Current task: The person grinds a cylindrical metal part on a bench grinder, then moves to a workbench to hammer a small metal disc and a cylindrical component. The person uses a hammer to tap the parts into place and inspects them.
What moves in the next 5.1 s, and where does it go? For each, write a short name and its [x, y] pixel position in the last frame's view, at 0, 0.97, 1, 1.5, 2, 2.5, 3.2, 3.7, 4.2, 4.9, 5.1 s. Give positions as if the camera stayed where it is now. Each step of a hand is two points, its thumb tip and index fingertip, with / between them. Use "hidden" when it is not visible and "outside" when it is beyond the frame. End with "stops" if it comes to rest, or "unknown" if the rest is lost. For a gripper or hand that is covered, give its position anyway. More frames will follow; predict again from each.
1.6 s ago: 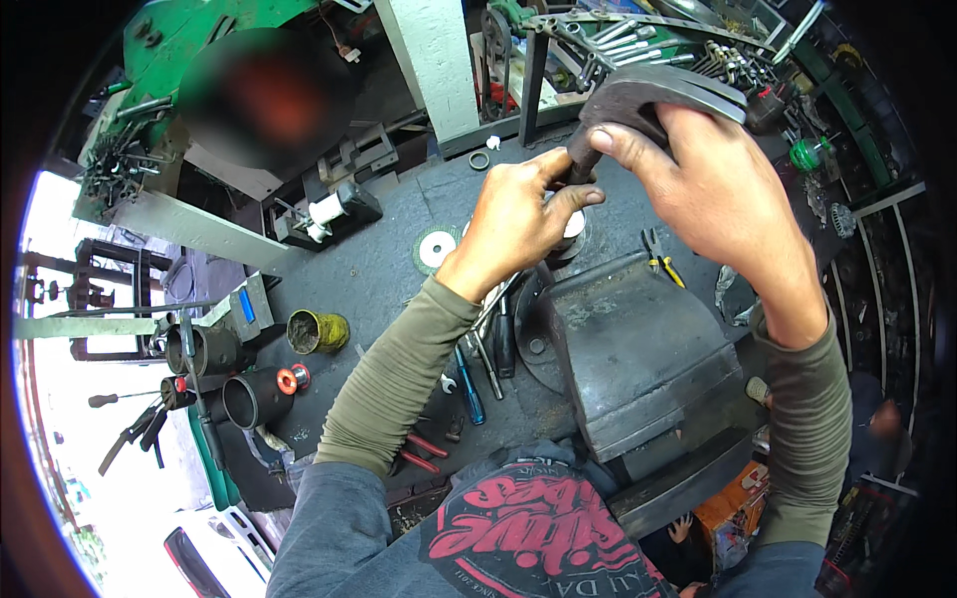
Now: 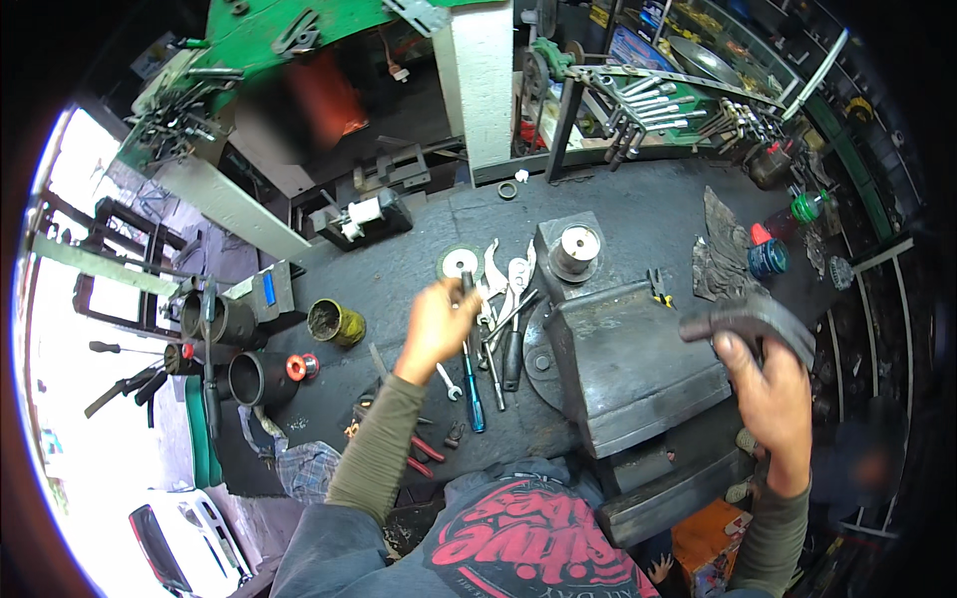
claw hammer with blue handle: [752, 329] [497, 399] [496, 389] [524, 363] hidden hidden hidden hidden [483, 378] stops
steel punch rod: [467, 289] [440, 424] [433, 430] [390, 509] [438, 573] outside outside hidden hidden hidden hidden
left hand: [484, 291]/[468, 294] [441, 400]/[446, 411] [435, 408]/[442, 419] [375, 493]/[389, 501] [416, 569]/[433, 563] outside outside outside outside [406, 594]/[419, 576] outside/[384, 597]
right hand: [721, 334]/[711, 330] [481, 422]/[484, 381] [484, 409]/[494, 365] [476, 303]/[484, 271] [359, 482]/[350, 466] [386, 584]/[388, 575] outside outside outside outside [400, 508]/[399, 487]

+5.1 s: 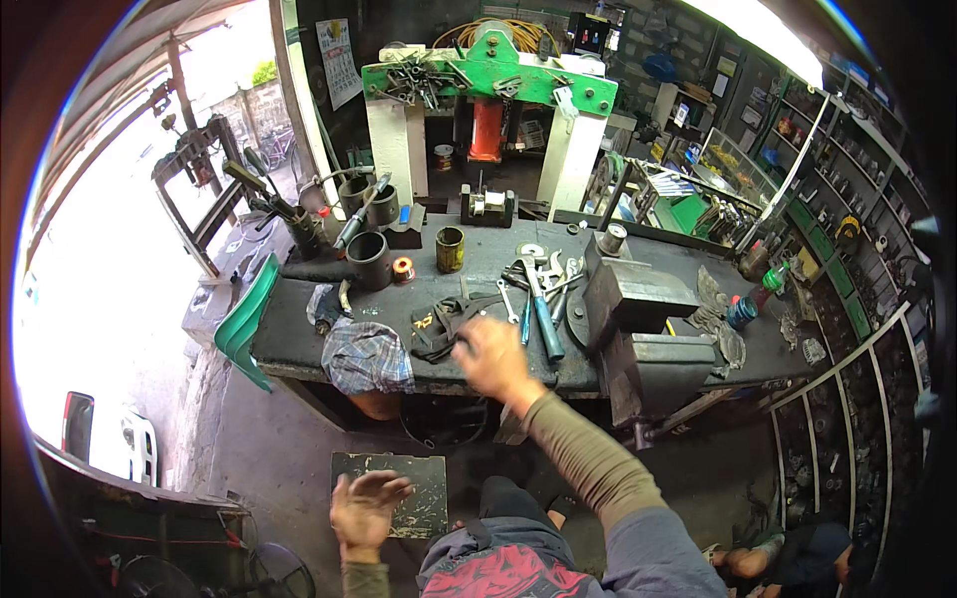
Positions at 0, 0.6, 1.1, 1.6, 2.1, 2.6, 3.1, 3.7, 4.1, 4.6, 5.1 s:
cylindrical metal solenoid body: [613, 238] [616, 247] [516, 230] [367, 336] [306, 434] [314, 491] [356, 494] [341, 368] [349, 358] [358, 352] [356, 348]
left hand: [342, 475]/[380, 465] [356, 529]/[360, 528] [394, 379]/[380, 369] [398, 356]/[349, 324] [351, 452]/[287, 418] [335, 494]/[272, 467] [383, 500]/[335, 478] [361, 374]/[334, 364] [365, 360]/[337, 351] [373, 359]/[344, 347] [386, 363]/[367, 342]
right hand: [460, 349]/[468, 331] [626, 257]/[621, 225] [530, 237]/[532, 215] [377, 360]/[369, 319] [331, 469]/[290, 412] [350, 528]/[283, 464] [388, 527]/[346, 464] [432, 442]/[428, 422] [440, 459]/[443, 455] [409, 430]/[403, 425] [361, 373]/[355, 374]

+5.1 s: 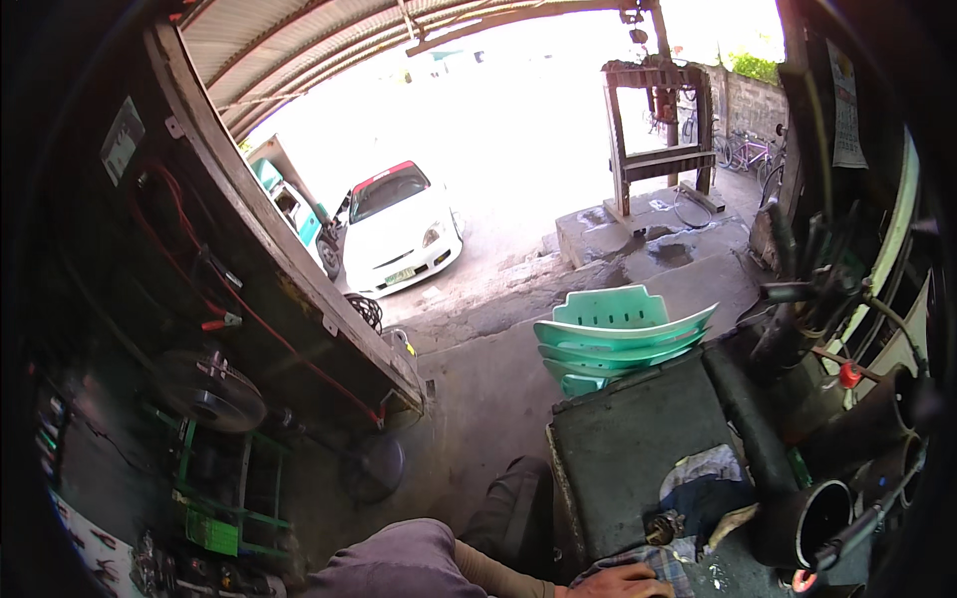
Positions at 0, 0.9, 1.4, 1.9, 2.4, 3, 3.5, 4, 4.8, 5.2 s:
small metal disc: hidden hidden hidden hidden [647, 531] outside outside outside stops
left hand: outside/[668, 597] [639, 531]/[650, 506] [660, 511]/[678, 498] [656, 514]/[673, 499] [644, 520]/[658, 509] [549, 587]/[558, 581] outside/[580, 592] outside outside outside
right hand: outside outside [612, 551]/[665, 543] [631, 546]/[675, 535] [629, 546]/[666, 533] outside outside outside outside outside

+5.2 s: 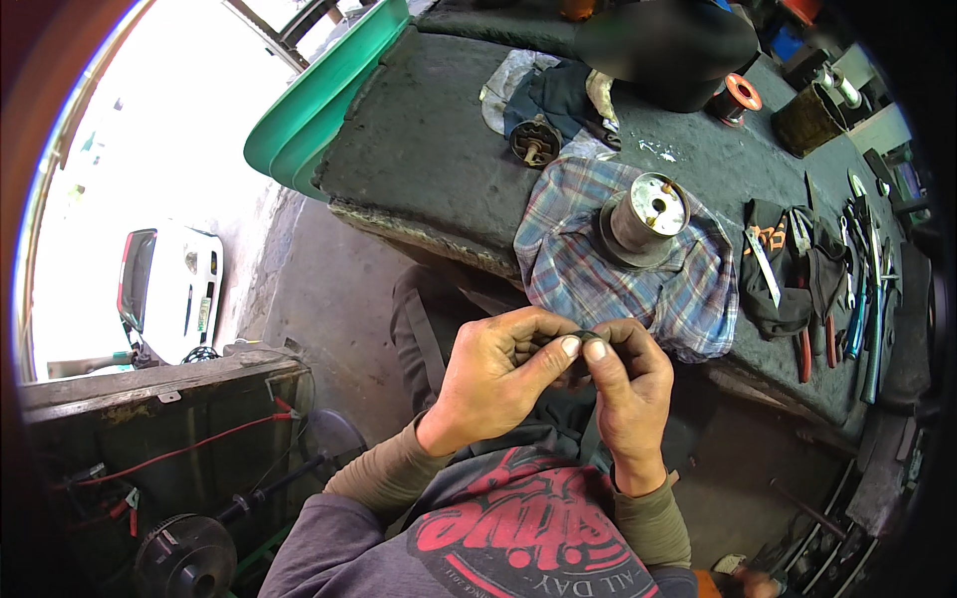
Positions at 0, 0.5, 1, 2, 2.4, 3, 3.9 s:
small metal disc: [583, 339] [582, 350] [583, 353] [600, 329] [594, 336] [624, 336] [668, 331]
left hand: [572, 343]/[578, 340] [574, 339]/[579, 341] [579, 323]/[574, 338] [588, 334]/[583, 337] [579, 346]/[579, 351] [610, 323]/[611, 329] [649, 335]/[647, 328]
right hand: [598, 339]/[589, 343] [593, 348]/[584, 344] [600, 347]/[590, 348] [611, 331]/[596, 333] [605, 337]/[592, 339] [668, 373]/[666, 366] [669, 350]/[695, 334]

